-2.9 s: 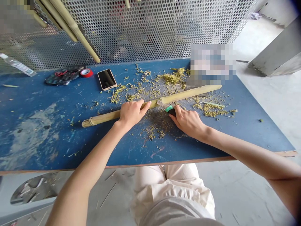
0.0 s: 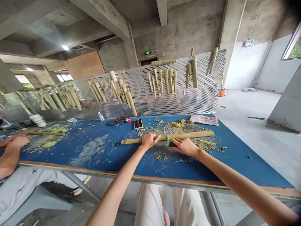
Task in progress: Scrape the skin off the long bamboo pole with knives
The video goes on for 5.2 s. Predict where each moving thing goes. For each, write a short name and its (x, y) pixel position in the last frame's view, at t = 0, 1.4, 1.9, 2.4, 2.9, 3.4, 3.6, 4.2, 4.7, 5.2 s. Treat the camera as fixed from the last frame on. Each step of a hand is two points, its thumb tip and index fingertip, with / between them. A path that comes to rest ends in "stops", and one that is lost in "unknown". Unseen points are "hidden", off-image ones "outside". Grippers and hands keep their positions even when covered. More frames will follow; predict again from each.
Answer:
long bamboo pole: (166, 137) (163, 138) (163, 139) (163, 140) (158, 137) (155, 136) (155, 136) (154, 136) (153, 135) (149, 133)
knife with green and black handle: (169, 144) (171, 136) (172, 137) (179, 134) (185, 125) (181, 129) (177, 134) (180, 133) (195, 125) (207, 128)
left hand: (161, 135)/(154, 142) (160, 135)/(153, 141) (158, 135)/(152, 142) (156, 134)/(152, 142) (155, 132)/(151, 141) (153, 132)/(150, 138) (153, 132)/(150, 139) (153, 132)/(150, 139) (153, 130)/(149, 138) (145, 127)/(143, 135)
right hand: (170, 147)/(172, 143) (173, 141)/(175, 139) (175, 139)/(177, 136) (180, 136)/(184, 135) (187, 129)/(189, 126) (185, 133)/(185, 128) (182, 136)/(182, 131) (182, 135)/(184, 136) (196, 127)/(199, 128) (208, 130)/(211, 129)

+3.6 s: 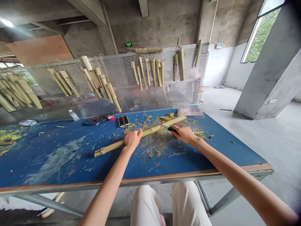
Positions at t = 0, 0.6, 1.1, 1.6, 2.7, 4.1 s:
long bamboo pole: (143, 134) (142, 134) (141, 133) (137, 131) (142, 129) (145, 127)
knife with green and black handle: (168, 128) (171, 127) (185, 118) (195, 120) (202, 128) (202, 128)
left hand: (141, 129)/(138, 138) (141, 129)/(138, 137) (141, 127)/(137, 137) (132, 125)/(130, 134) (136, 125)/(134, 133) (132, 124)/(133, 131)
right hand: (172, 130)/(172, 125) (173, 129)/(174, 130) (185, 121)/(188, 121) (195, 122)/(198, 121) (182, 124)/(179, 114) (183, 121)/(184, 121)

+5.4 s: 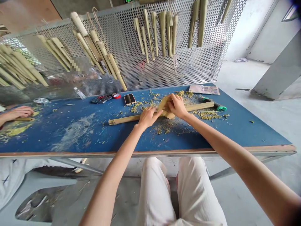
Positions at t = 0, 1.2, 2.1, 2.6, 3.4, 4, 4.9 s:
dark rectangular scraper blade: (165, 104) (172, 103) (170, 109) stops
left hand: (162, 111)/(158, 112) (165, 117)/(157, 111) stops
right hand: (169, 101)/(165, 97) (165, 100)/(169, 105) (166, 109)/(169, 110) (165, 108)/(169, 110) (164, 108)/(168, 109) (163, 107)/(167, 108) (164, 107)/(170, 109)

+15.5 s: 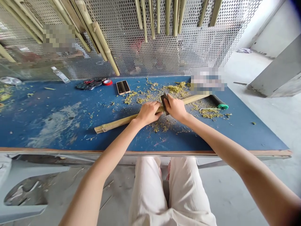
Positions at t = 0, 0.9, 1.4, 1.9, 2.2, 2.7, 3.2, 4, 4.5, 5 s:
left hand: (161, 112)/(160, 109) (159, 105)/(156, 108) (160, 110)/(157, 110) (163, 110)/(160, 112) (163, 110)/(160, 113) (164, 113)/(160, 115) (161, 111)/(159, 113) (159, 105)/(159, 109) (157, 103)/(158, 105) (155, 100)/(151, 95)

